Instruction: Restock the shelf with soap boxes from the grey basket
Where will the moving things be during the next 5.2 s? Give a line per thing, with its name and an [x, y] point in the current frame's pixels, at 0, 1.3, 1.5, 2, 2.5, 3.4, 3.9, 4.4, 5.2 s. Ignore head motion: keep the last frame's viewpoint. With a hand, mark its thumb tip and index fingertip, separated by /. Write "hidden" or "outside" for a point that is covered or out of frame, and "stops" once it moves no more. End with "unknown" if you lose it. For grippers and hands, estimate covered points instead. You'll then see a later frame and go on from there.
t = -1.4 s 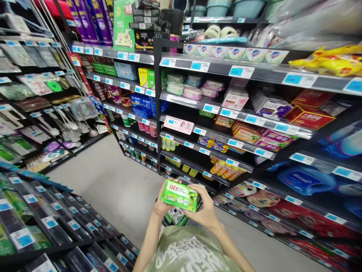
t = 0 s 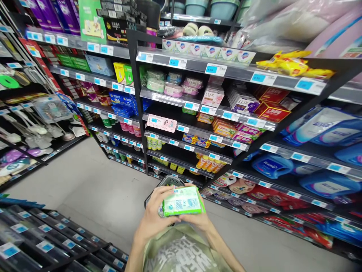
green laundry soap pack: [183, 202] [172, 189] [174, 191] [175, 191] [187, 196] [186, 193] [182, 191] [180, 190] [173, 197]
left hand: [179, 217]/[175, 192] [166, 201]/[161, 186] [167, 196]/[161, 185] [167, 195]/[163, 185] [180, 205]/[185, 191] [171, 205]/[179, 193] [173, 201]/[170, 184] [174, 204]/[173, 186] [171, 208]/[161, 185]
right hand: [180, 217]/[185, 186] [171, 201]/[172, 185] [175, 200]/[173, 185] [176, 198]/[174, 184] [183, 195]/[182, 185] [184, 207]/[190, 182] [176, 213]/[190, 182] [177, 204]/[185, 187] [183, 197]/[183, 187]

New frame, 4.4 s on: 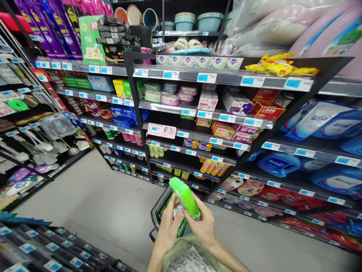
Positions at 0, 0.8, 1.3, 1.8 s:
green laundry soap pack: [184, 197] [178, 204] [201, 233] [187, 224]
left hand: [179, 212]/[177, 193] [176, 216]/[166, 192] [203, 243]/[212, 221] [188, 231]/[191, 210]
right hand: [183, 211]/[189, 193] [187, 203]/[188, 194] unknown

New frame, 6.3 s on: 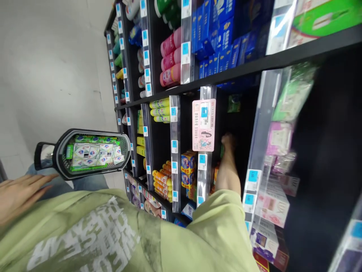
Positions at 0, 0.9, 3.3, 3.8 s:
right hand: [225, 133]/[223, 134] [82, 225]/[74, 214] [127, 203]/[124, 200] [112, 182]/[111, 182]

